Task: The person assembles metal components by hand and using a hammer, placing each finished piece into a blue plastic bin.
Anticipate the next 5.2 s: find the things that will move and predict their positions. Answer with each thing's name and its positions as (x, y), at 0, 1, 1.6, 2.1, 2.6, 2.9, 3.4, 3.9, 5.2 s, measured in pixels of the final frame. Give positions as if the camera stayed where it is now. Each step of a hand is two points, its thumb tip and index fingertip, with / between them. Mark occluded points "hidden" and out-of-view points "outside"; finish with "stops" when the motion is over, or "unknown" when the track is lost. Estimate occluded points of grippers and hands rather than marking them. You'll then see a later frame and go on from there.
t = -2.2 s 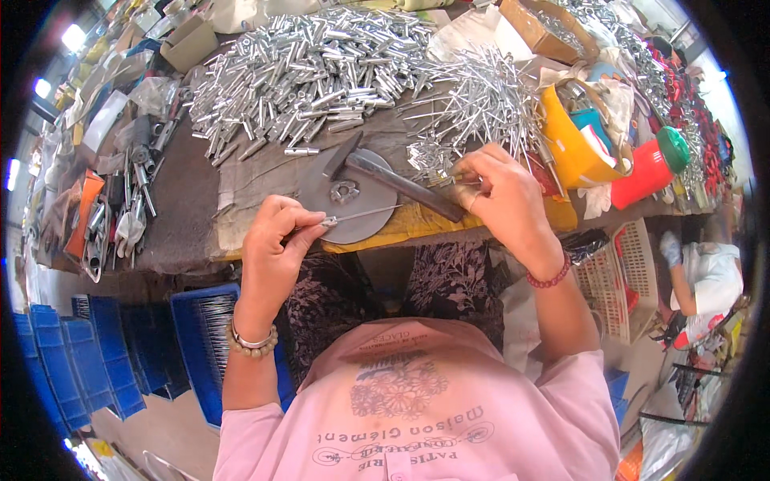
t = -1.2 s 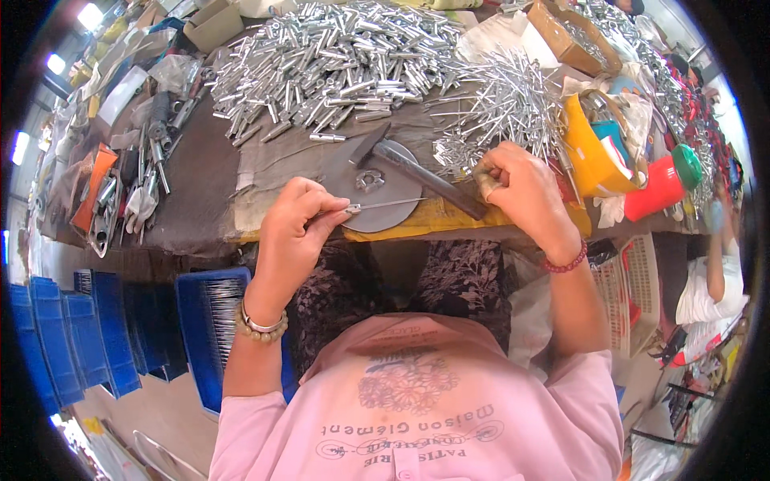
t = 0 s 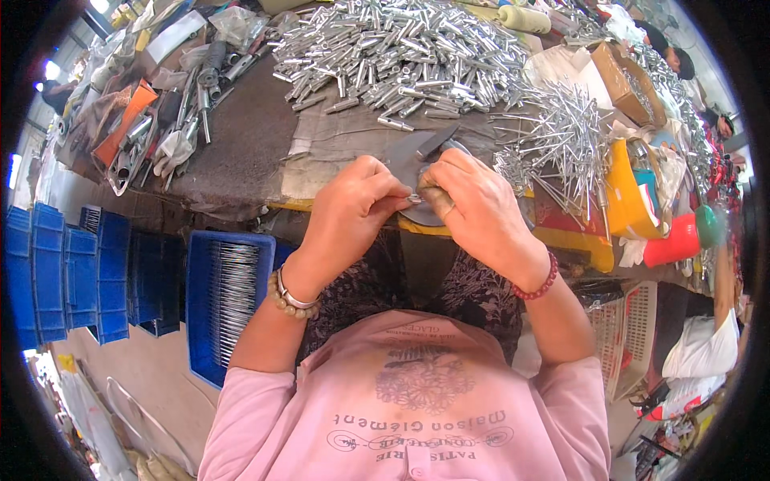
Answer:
dark-handled hammer: (446, 146) (453, 197) (467, 183) stops
metal socket with thin rod: (413, 198) (411, 197) (420, 210) (412, 224) (311, 229) (238, 277) hidden hidden hidden
left hand: (401, 204)/(401, 193) (398, 205)/(399, 192) (397, 207)/(402, 193) (392, 224)/(379, 185) (306, 225)/(278, 197) (238, 275)/(222, 268) (225, 263)/(213, 260) (189, 232)/(188, 235) (390, 196)/(394, 183)
right hand: (434, 191)/(436, 187) (489, 236)/(470, 202) (460, 238)/(466, 232) (421, 276)/(419, 262) (443, 238)/(441, 206) (457, 216)/(454, 186) (466, 217)/(464, 192) (440, 235)/(437, 220) (535, 203)/(535, 195)

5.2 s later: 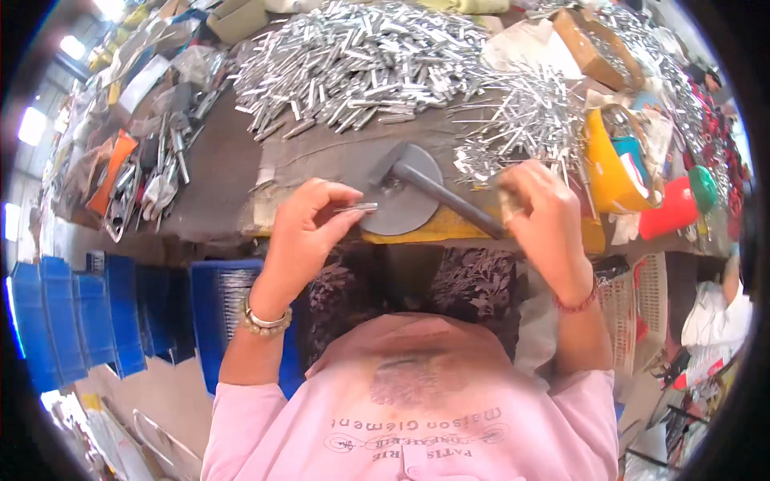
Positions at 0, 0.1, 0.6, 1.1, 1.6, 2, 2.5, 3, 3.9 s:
thin metal rod: hidden (428, 208) (394, 205) (388, 209) (402, 211) (407, 211) hidden hidden hidden
left hand: (352, 211)/(354, 198) (359, 217)/(359, 204) (362, 213)/(357, 202) (359, 217)/(358, 205) (354, 218)/(357, 205) (354, 218)/(360, 205) (350, 216)/(353, 205) (338, 215)/(340, 208) (343, 216)/(343, 209)
right hand: (503, 193)/(501, 186) (453, 216)/(450, 211) (422, 213)/(420, 212) (416, 218)/(415, 214) (469, 186)/(467, 181) (499, 195)/(501, 183) (498, 192)/(503, 177) (347, 212)/(343, 189) (351, 213)/(346, 191)

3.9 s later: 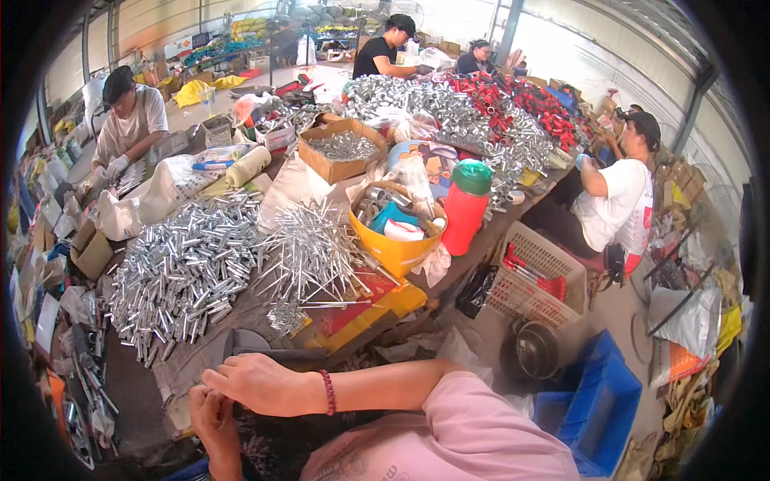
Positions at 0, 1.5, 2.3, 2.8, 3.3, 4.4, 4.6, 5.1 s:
dark-handled hammer: (277, 354) (277, 354) (260, 361) (252, 351) stops
thin metal rod: hidden (266, 368) (257, 374) (264, 385) (277, 413) hidden hidden hidden
left hand: (231, 398)/(226, 393) (239, 390)/(235, 381) (242, 392)/(234, 384) (242, 395)/(235, 383) (252, 408)/(231, 387) outside outside (140, 398)/(136, 394)
right hand: (231, 394)/(217, 381) (283, 349)/(275, 343) (285, 369)/(265, 362) (284, 384)/(280, 378) (292, 427)/(286, 423) (278, 380)/(269, 362) (283, 380)/(274, 367) (283, 401)/(267, 389)

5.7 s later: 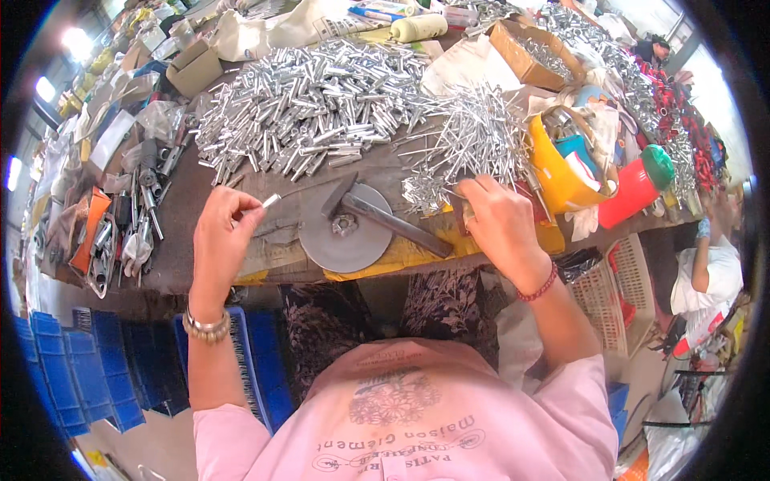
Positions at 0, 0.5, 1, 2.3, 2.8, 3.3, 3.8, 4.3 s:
short metal socket: (268, 202) (311, 250) (314, 255) (330, 252) (324, 256) (312, 260) (319, 252) hidden
thin metal rod: hidden hidden hidden (345, 250) (363, 250) (357, 249) (351, 247) hidden
left hand: (257, 214)/(248, 210) (306, 260)/(303, 247) (306, 264)/(303, 256) (323, 260)/(323, 246) (319, 263)/(318, 249) (305, 268)/(303, 258) (313, 260)/(311, 249) (311, 262)/(311, 251)
right hand: (473, 210)/(467, 197) (462, 201)/(457, 180) (358, 263)/(359, 250) (367, 254)/(364, 251) (454, 220)/(453, 213) (416, 220)/(419, 222) (421, 207)/(421, 197) (338, 263)/(337, 252)

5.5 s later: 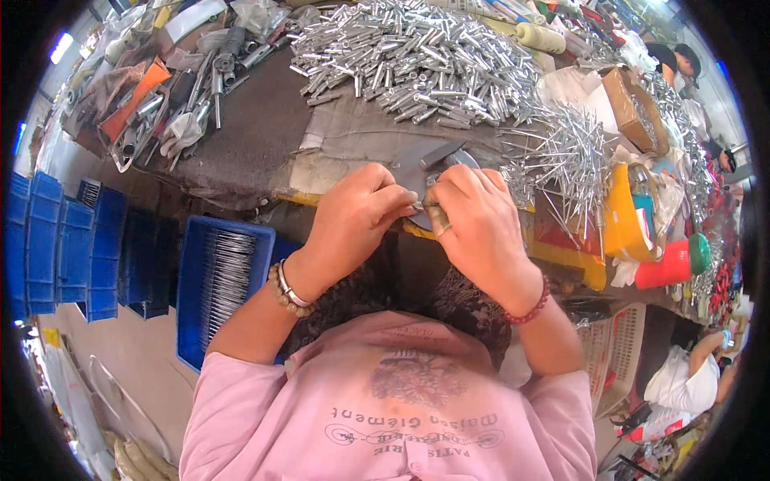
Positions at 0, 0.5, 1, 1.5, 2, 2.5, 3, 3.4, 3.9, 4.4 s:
dark-handled hammer: (455, 156) (455, 156) (482, 171) (472, 213) (462, 211) (472, 203) (477, 179) stops
short metal socket: (414, 206) (411, 205) (407, 205) (404, 205) (417, 207) (416, 206) (413, 213) (415, 210) (394, 216) (232, 271)
thin metal rod: hidden hidden hidden (438, 210) (442, 210) (448, 209) (443, 217) (434, 247) (405, 260) (257, 282)
left hand: (403, 211)/(410, 196) (434, 208)/(419, 205) (434, 204)/(418, 200) (392, 212)/(398, 199) (405, 212)/(411, 198) (400, 211)/(403, 200) (400, 217)/(407, 201) (398, 222)/(403, 199) (398, 242)/(377, 198) (240, 271)/(227, 264)
right hand: (441, 208)/(439, 200) (466, 211)/(459, 194) (491, 206)/(492, 181) (493, 247)/(489, 212) (493, 256)/(478, 217) (490, 237)/(481, 192) (464, 241)/(469, 226) (442, 269)/(442, 259) (412, 287)/(407, 273) (416, 277)/(409, 265)

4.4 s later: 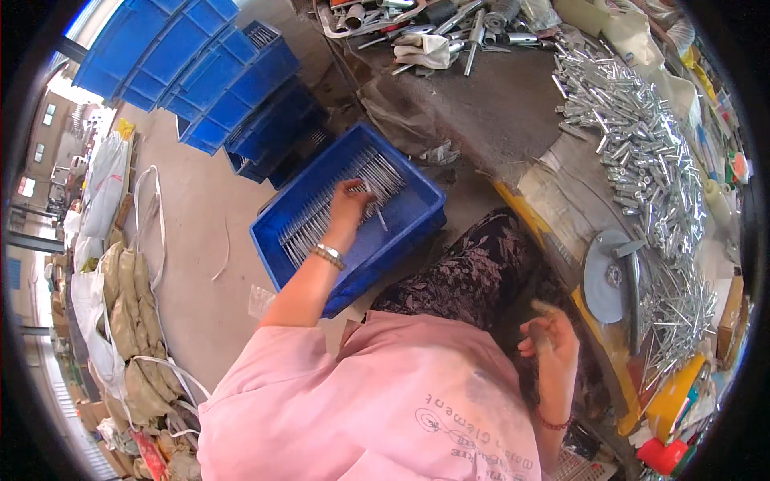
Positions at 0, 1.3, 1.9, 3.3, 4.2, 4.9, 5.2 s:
short metal socket: hidden (555, 121) (597, 237) (584, 269) (585, 272) (579, 269) (580, 268)
thin metal rod: hidden hidden (649, 353) (595, 301) (599, 291) (594, 298) (595, 297)
left hand: (373, 198)/(363, 182) (556, 125)/(555, 113) (598, 235)/(602, 222) (579, 271)/(585, 263) (578, 270)/(585, 262) (571, 265)/(581, 261) (571, 263)/(581, 260)
right hand: (534, 324)/(534, 310) (544, 352)/(550, 330) (644, 375)/(651, 368) (599, 319)/(602, 317) (603, 313)/(606, 308) (636, 356)/(641, 350) (635, 344)/(639, 342)

